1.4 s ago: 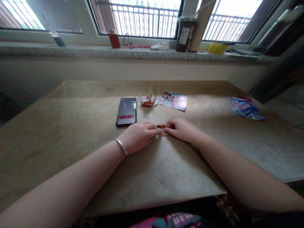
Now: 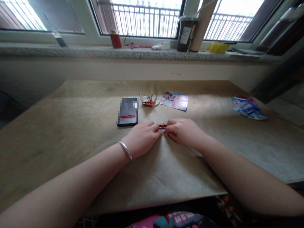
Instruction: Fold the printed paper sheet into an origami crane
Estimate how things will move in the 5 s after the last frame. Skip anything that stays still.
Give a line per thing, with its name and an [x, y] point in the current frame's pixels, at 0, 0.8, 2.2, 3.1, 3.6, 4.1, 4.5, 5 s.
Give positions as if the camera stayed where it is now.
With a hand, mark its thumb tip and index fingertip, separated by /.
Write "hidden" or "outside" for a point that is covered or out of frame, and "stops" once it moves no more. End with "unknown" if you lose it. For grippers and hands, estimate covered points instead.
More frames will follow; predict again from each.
left hand: [157, 137]/[162, 134] [153, 137]/[158, 136] [152, 135]/[158, 134] [156, 136]/[158, 135] [156, 136]/[160, 133] [160, 137]/[159, 130] [159, 138]/[162, 130] [157, 135]/[162, 124]
right hand: [168, 131]/[166, 135] [173, 132]/[171, 135] [172, 130]/[173, 132] [166, 129]/[164, 129] [166, 130]/[165, 129] [164, 134]/[162, 132] [164, 134]/[163, 127] [163, 129]/[163, 128]

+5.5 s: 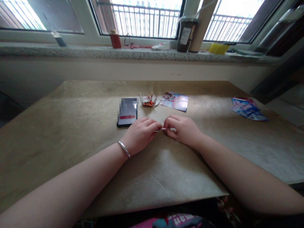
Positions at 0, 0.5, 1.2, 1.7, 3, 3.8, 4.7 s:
left hand: [155, 132]/[160, 129] [158, 134]/[161, 133] [156, 134]/[160, 133] [157, 135]/[159, 134] [155, 135]/[160, 133] [156, 135]/[157, 135] [156, 137]/[162, 133]
right hand: [166, 129]/[166, 129] [164, 132]/[163, 132] [163, 135]/[163, 135] [162, 136]/[162, 135] [165, 129]/[167, 131] [164, 130]/[167, 131] [166, 132]/[164, 133]

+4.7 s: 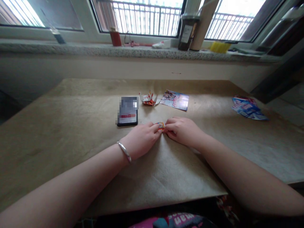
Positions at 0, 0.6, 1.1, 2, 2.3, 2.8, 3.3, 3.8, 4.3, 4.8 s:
red and white printed origami paper: [161, 127] [162, 128] [163, 128] [163, 127] [163, 128] [164, 132] [161, 132] [160, 132] [161, 129] [160, 129]
left hand: [157, 136]/[162, 132] [154, 136]/[154, 136] [153, 136]/[154, 136] [154, 136]/[158, 134] [155, 137]/[163, 133] [152, 135]/[159, 131] [159, 134]/[153, 130] [162, 141]/[161, 128] [152, 134]/[160, 128] [156, 132]/[154, 133]
right hand: [167, 131]/[165, 132] [172, 132]/[169, 134] [173, 132]/[169, 134] [168, 127]/[162, 125] [168, 128]/[164, 127] [172, 129]/[164, 131] [169, 132]/[162, 129] [165, 135]/[161, 131] stops

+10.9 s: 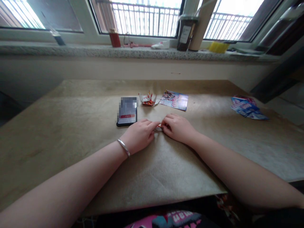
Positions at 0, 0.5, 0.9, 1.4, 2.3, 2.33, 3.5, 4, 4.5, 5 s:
left hand: [153, 133]/[159, 125] [154, 130]/[161, 125] [155, 129]/[160, 125] [156, 130]/[158, 126] [155, 126]/[157, 126] [155, 126]/[157, 126] [154, 131]/[152, 131] stops
right hand: [163, 126]/[163, 127] [163, 123]/[163, 124] [162, 123]/[162, 124] [161, 127]/[163, 126] [161, 125]/[160, 125] [161, 125]/[160, 125] [162, 130]/[161, 129] [162, 130]/[163, 130] [167, 129]/[167, 130] [168, 130]/[169, 130]

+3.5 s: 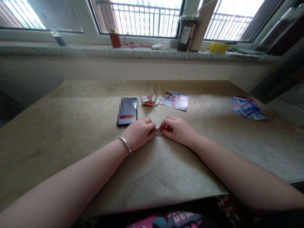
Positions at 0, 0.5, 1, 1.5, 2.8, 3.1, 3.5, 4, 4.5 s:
left hand: [154, 131]/[153, 132] [156, 131]/[153, 133] [156, 130]/[152, 132] [156, 130]/[153, 133] [158, 131]/[159, 133] [158, 132]/[160, 132] [158, 132]/[161, 132] [160, 134]/[157, 135] [159, 134]/[161, 134]
right hand: [163, 130]/[161, 130] [163, 130]/[163, 131] [167, 130]/[167, 130] [169, 130]/[169, 131] [165, 131]/[163, 131] [165, 130]/[164, 130] [165, 130]/[166, 131] [167, 132]/[166, 133] [165, 130]/[163, 130]

